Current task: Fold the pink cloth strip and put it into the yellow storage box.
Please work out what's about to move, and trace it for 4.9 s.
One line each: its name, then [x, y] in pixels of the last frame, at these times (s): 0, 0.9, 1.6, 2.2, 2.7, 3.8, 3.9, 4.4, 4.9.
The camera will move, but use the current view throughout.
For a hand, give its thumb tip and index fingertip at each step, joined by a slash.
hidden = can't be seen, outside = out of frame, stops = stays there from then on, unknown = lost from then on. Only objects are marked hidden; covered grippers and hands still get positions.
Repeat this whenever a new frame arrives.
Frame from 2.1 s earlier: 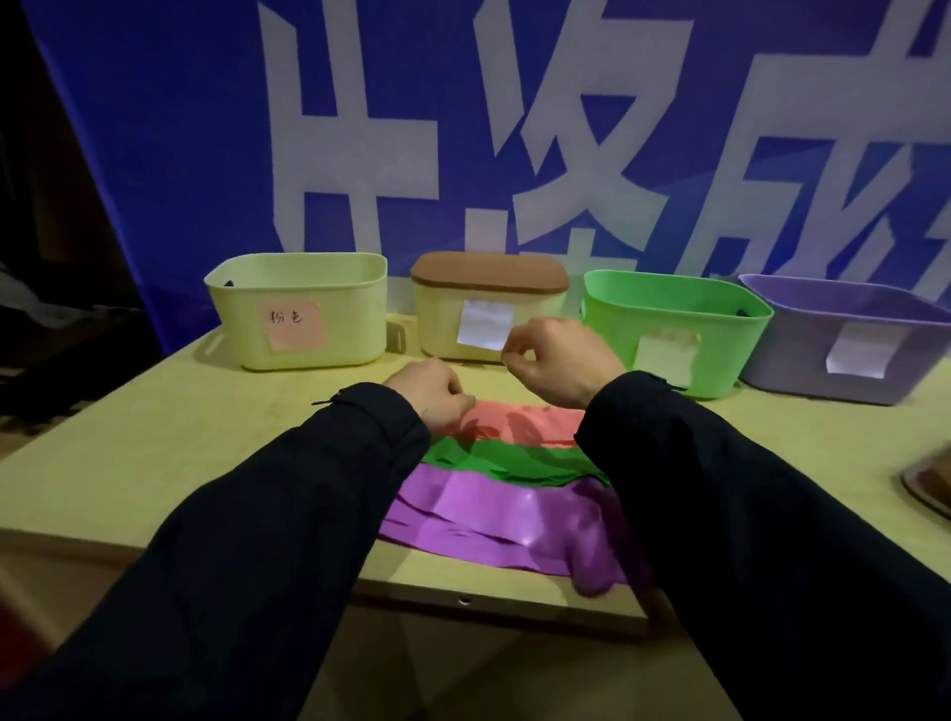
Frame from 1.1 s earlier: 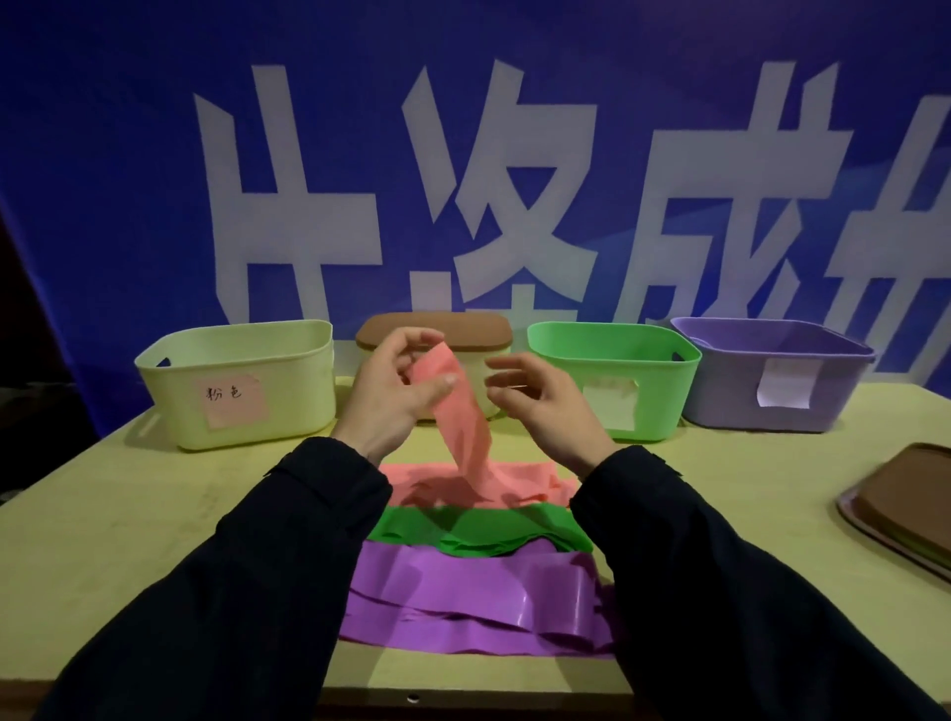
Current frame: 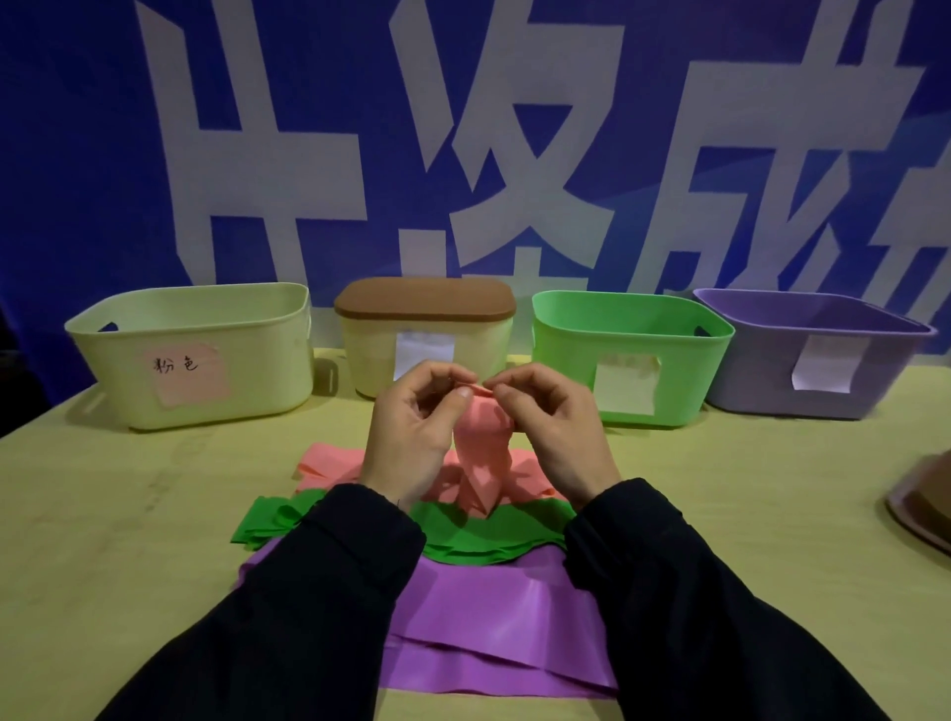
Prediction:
pink cloth strip: [481, 442] [482, 444] [484, 422] [497, 427] [515, 423] [519, 419] [521, 420] [513, 418] [510, 414]
left hand: [466, 392]/[476, 384] [476, 394]/[475, 385] [465, 371]/[464, 399] [482, 391]/[493, 388] [476, 390]/[481, 371] [477, 378]/[482, 354] [488, 388]/[477, 354] [458, 370]/[476, 349] [470, 374]/[472, 351]
right hand: [497, 391]/[487, 392] [492, 400]/[487, 388] [505, 377]/[502, 358] [492, 386]/[482, 357] [493, 393]/[498, 372] [496, 383]/[498, 383] [496, 383]/[499, 386] [489, 388]/[501, 398] [486, 397]/[496, 398]

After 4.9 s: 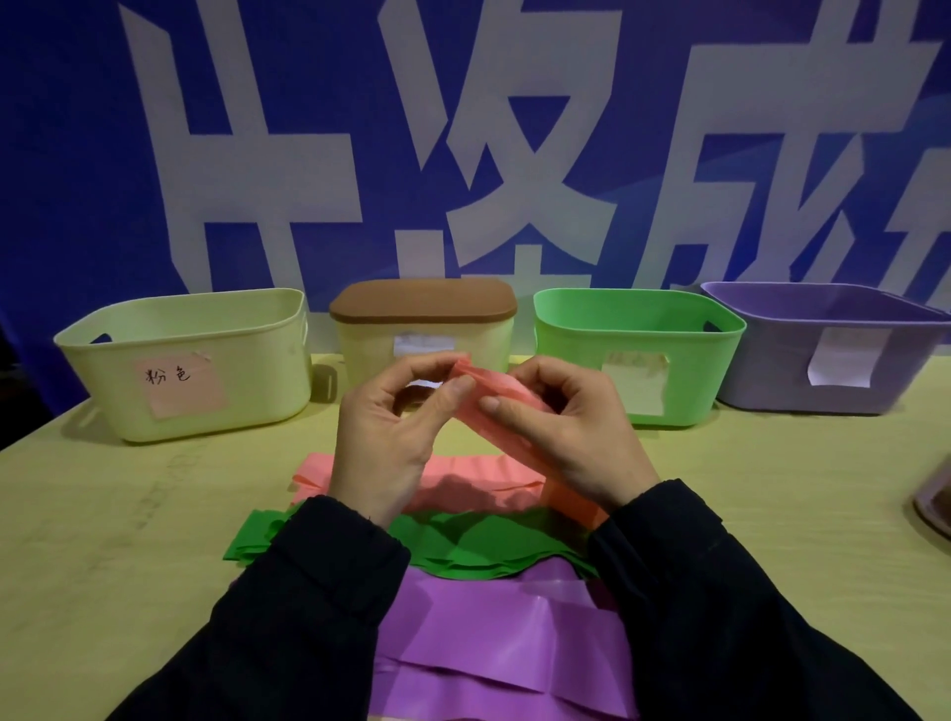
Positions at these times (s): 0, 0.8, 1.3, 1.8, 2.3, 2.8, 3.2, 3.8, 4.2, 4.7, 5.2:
pink cloth strip: [510, 421] [504, 410] [503, 414] [501, 417] [487, 408] [488, 408] [498, 403] [496, 412] [492, 408] [494, 410] [495, 416]
left hand: [465, 379]/[468, 355] [456, 370]/[464, 342] [466, 379]/[465, 350] [462, 376]/[462, 349] [444, 360]/[453, 338] [449, 364]/[461, 343] [464, 375]/[465, 353] [462, 378]/[473, 358] [474, 383]/[460, 353] [467, 382]/[472, 355] [449, 374]/[435, 334]
right hand: [484, 403]/[495, 403] [487, 395]/[495, 404] [481, 400]/[499, 409] [487, 398]/[502, 409] [487, 397]/[502, 412] [488, 393]/[504, 414] [500, 388]/[508, 403] [492, 392]/[498, 402] [496, 387]/[504, 403] [495, 386]/[505, 400] [504, 425]/[516, 423]

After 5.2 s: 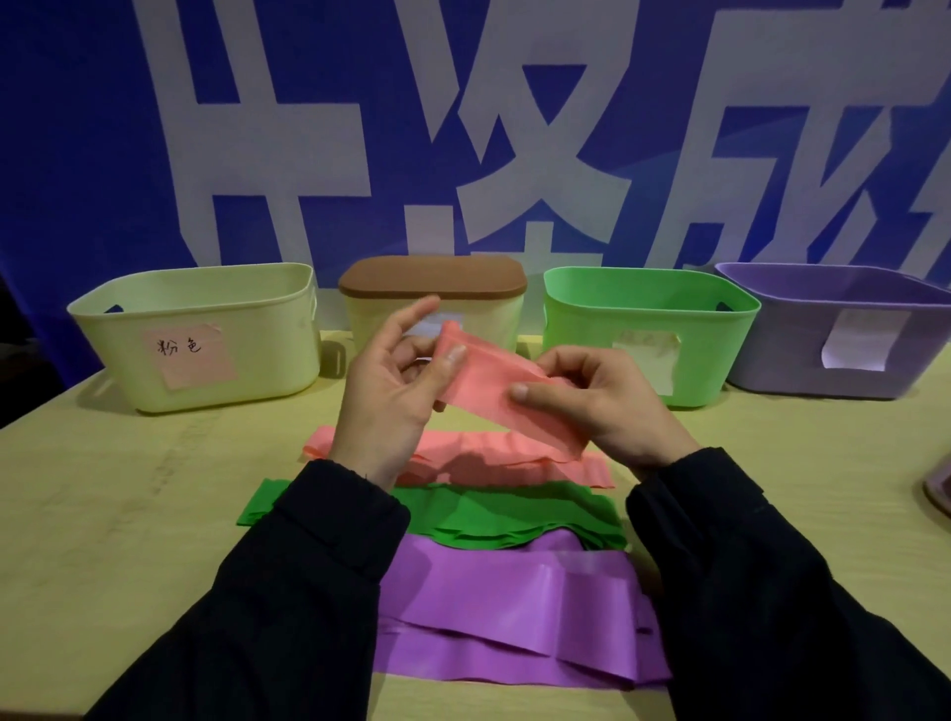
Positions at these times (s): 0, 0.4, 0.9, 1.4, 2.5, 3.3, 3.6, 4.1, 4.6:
pink cloth strip: [505, 389] [517, 366] [520, 360] [526, 362] [523, 366] [521, 367] [516, 373] stops
left hand: [460, 347]/[446, 306] [452, 345]/[462, 312] [455, 347]/[429, 310] [465, 348]/[472, 318] [485, 360]/[472, 331] [479, 358]/[485, 335] [489, 356]/[481, 328] [480, 361]/[487, 332] [482, 360]/[487, 320]
right hand: [514, 398]/[525, 397] [547, 362]/[551, 363] [565, 340]/[563, 343] [564, 339]/[558, 345] [554, 338]/[543, 344] [544, 347]/[536, 352] [533, 355]/[528, 357] [525, 360]/[524, 374] [533, 354]/[530, 363]

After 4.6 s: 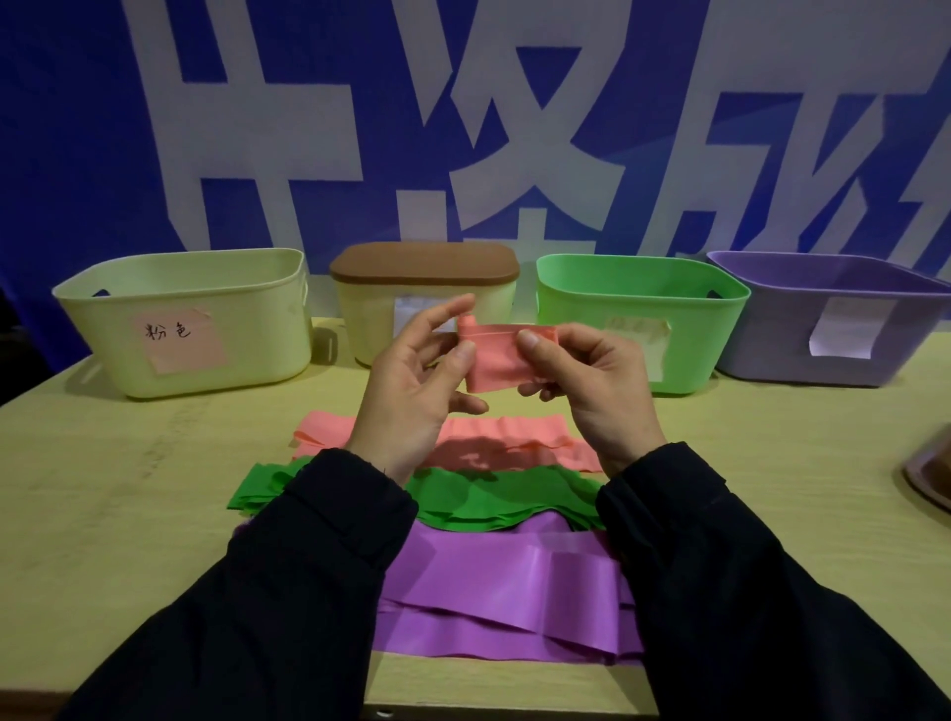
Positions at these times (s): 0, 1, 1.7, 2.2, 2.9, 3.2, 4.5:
pink cloth strip: [501, 355] [500, 359] [493, 356] [485, 363] [488, 359] [476, 361] [474, 351]
left hand: [472, 345]/[478, 305] [481, 353]/[483, 332] [478, 348]/[473, 318] [482, 339]/[495, 331] [480, 357]/[488, 318] [463, 356]/[479, 327] [482, 359]/[487, 336]
right hand: [523, 339]/[520, 348] [512, 346]/[515, 359] [507, 355]/[505, 359] [491, 376]/[490, 370] [499, 360]/[503, 360] [486, 375]/[487, 363] [495, 370]/[522, 376]

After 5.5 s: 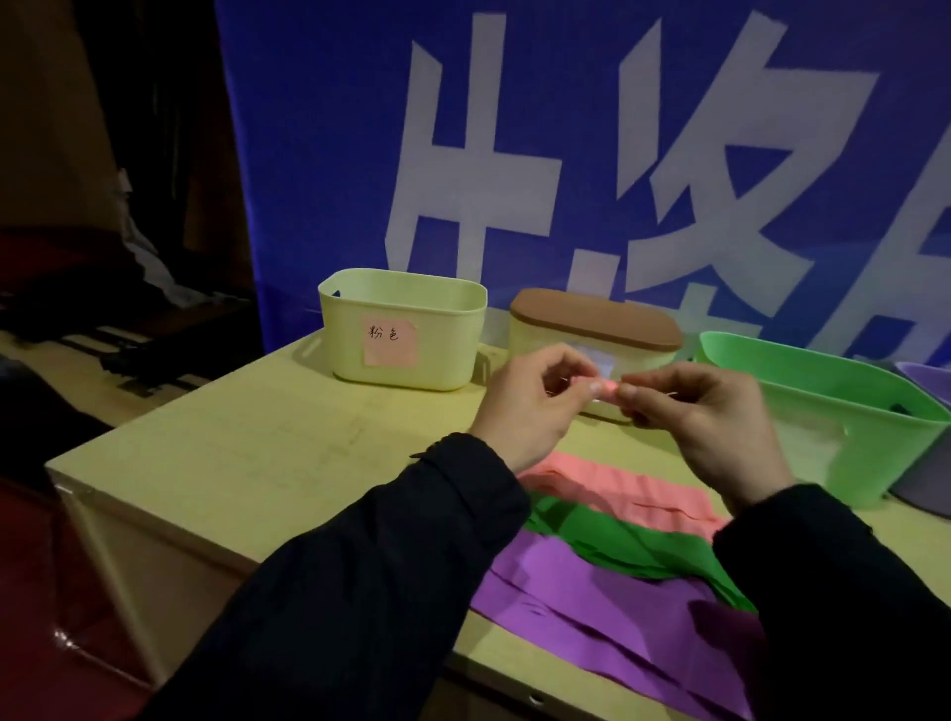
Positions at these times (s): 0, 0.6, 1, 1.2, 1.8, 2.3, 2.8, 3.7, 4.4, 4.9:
pink cloth strip: [599, 388] [432, 328] [428, 288] hidden hidden hidden hidden hidden hidden hidden
pink cloth strip: [609, 494] [609, 494] [609, 494] [609, 494] [533, 467] [608, 355] [628, 467] [624, 494] [614, 483] [622, 492]
left hand: [605, 382]/[595, 381] [417, 314]/[418, 302] [406, 321]/[390, 294] [417, 333]/[409, 311] [478, 437]/[461, 446] [621, 244]/[624, 247] [670, 347]/[685, 333] [637, 407]/[661, 405] [626, 396]/[630, 390] [633, 399]/[643, 391]
right hand: [618, 392]/[622, 389] [448, 323]/[448, 323] [437, 279]/[448, 288] [439, 282]/[445, 288] [557, 448]/[562, 454] [680, 357]/[676, 350] [688, 372]/[677, 372] [686, 410]/[681, 420] [674, 417]/[693, 383] [663, 422]/[692, 402]

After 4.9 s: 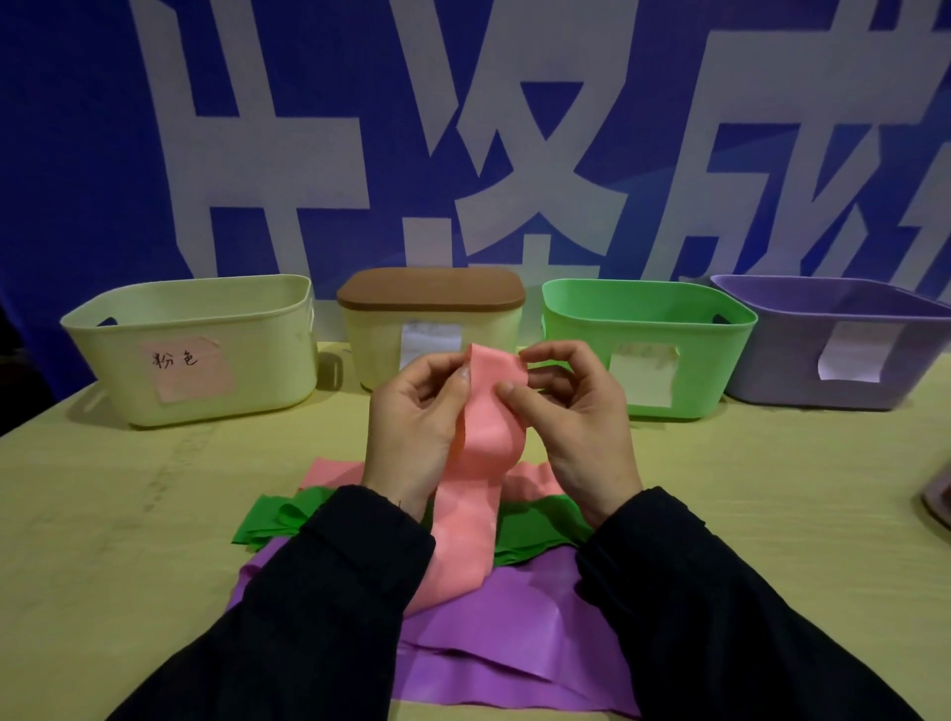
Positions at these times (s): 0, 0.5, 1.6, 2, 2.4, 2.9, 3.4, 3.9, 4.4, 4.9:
pink cloth strip: [474, 476] [478, 478] [477, 487] [478, 492] [475, 494] [473, 486] [469, 484] [501, 410] [490, 446] [487, 443]
left hand: [467, 370]/[474, 359] [480, 377]/[480, 364] [492, 379]/[489, 368] [482, 389]/[490, 379] [481, 386]/[490, 381] [484, 386]/[489, 369] [484, 383]/[486, 365] [436, 345]/[441, 360] [489, 349]/[508, 381] [498, 361]/[506, 390]
right hand: [499, 389]/[521, 360] [514, 365]/[538, 329] [506, 384]/[509, 351] [505, 389]/[504, 368] [500, 390]/[500, 379] [497, 388]/[505, 364] [497, 390]/[506, 377] [574, 333]/[580, 317] [500, 379]/[506, 382] [520, 364]/[511, 350]

